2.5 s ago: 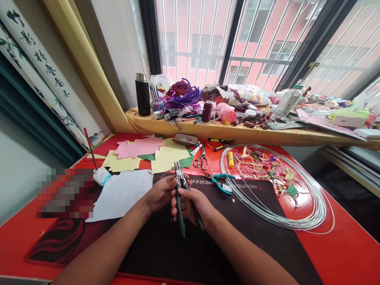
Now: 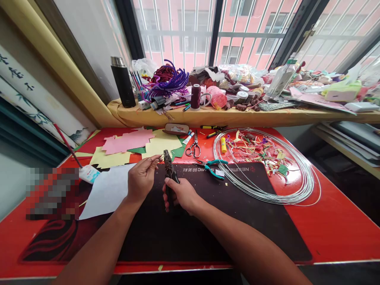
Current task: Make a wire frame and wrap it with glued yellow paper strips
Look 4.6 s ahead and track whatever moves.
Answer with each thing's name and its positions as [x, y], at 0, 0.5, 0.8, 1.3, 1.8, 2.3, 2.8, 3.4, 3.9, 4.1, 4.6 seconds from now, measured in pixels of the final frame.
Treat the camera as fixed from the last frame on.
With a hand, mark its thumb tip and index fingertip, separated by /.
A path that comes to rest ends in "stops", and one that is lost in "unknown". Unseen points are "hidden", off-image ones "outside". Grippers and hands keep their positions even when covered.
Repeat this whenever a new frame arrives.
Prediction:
black-handled pliers: [170, 174] [169, 174] [168, 173] [167, 167] [165, 165] [159, 170] [155, 191] stops
small bent wire frame: [159, 158] [159, 158] [158, 158] [159, 158] [153, 161] [153, 161] [162, 173] [167, 177] [166, 173] [164, 173] [167, 173]
left hand: [157, 160]/[161, 155] [157, 161]/[162, 156] [156, 159]/[160, 155] [155, 155]/[158, 156] [156, 155]/[159, 155] [148, 154]/[156, 155] [164, 165]/[165, 165] [170, 171]/[171, 166] [169, 168]/[170, 168] [165, 165]/[166, 165] [169, 168]/[171, 167]
right hand: [163, 176]/[164, 190] [163, 177]/[164, 191] [163, 178]/[164, 190] [168, 175]/[170, 181] [170, 171]/[171, 175] [172, 177]/[175, 165] [173, 175]/[170, 178] [169, 180]/[171, 184] [172, 173]/[174, 181] [173, 171]/[174, 181] [172, 175]/[175, 184]

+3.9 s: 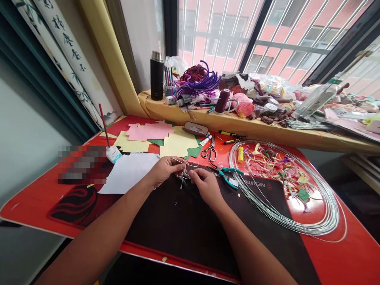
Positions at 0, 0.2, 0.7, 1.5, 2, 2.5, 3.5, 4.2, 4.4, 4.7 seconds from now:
left hand: [188, 165]/[187, 165] [186, 161]/[185, 162] [189, 165]/[189, 165] [194, 171]/[192, 168] [195, 171]/[191, 168] [192, 169]/[190, 166] [196, 170]/[192, 168] [189, 162]/[186, 162] [191, 164]/[186, 163] [187, 158]/[183, 158]

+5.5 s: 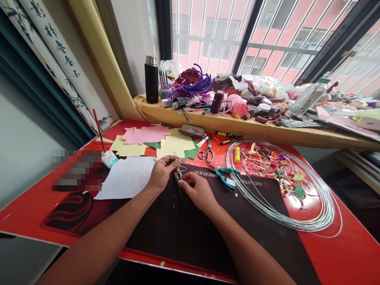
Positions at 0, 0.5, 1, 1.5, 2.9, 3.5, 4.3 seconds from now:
small bent wire frame: [179, 167] [180, 168] [180, 168] [180, 169] [186, 171] stops
left hand: [183, 161]/[180, 160] [184, 161]/[181, 161] [184, 162]/[181, 161] [185, 163]/[182, 163] [189, 168]/[189, 172] stops
right hand: [179, 181]/[181, 183] [179, 182]/[179, 183] [180, 181]/[176, 186] [178, 182]/[176, 188] [197, 165]/[194, 173] stops

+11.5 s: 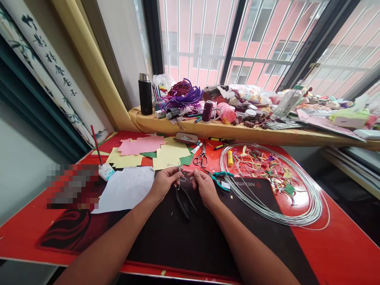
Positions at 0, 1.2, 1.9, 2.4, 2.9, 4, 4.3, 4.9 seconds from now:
small bent wire frame: [182, 177] [185, 179] [184, 178] [183, 176] [182, 176] [185, 184] stops
left hand: [185, 172]/[184, 172] [175, 164]/[180, 166] [188, 178]/[189, 176] [186, 174]/[185, 173] [186, 174]/[185, 173] [190, 184]/[189, 187] [190, 194]/[190, 191] [185, 196]/[191, 192]
right hand: [194, 168]/[189, 177] [194, 169]/[190, 177] [193, 170]/[190, 179] [186, 175]/[185, 181] [186, 174]/[186, 182] [189, 172]/[187, 180] [190, 172]/[189, 181] [187, 175]/[185, 182]

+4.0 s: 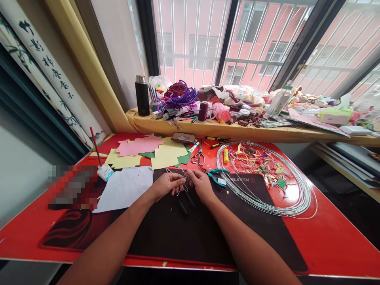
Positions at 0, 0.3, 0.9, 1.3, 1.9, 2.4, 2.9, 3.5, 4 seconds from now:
small bent wire frame: [183, 181] [184, 181] [181, 181] [181, 180] [182, 181] [180, 174] stops
left hand: [188, 180]/[187, 184] [188, 190]/[188, 187] [183, 192]/[188, 188] [184, 192]/[188, 189] [186, 182]/[185, 186] [181, 170]/[180, 172] stops
right hand: [187, 170]/[185, 177] [187, 169]/[187, 178] [185, 172]/[183, 179] [185, 172]/[183, 179] [185, 170]/[184, 179] [194, 164]/[188, 171] [193, 164]/[186, 170] [184, 172]/[180, 176] [181, 174]/[179, 180]

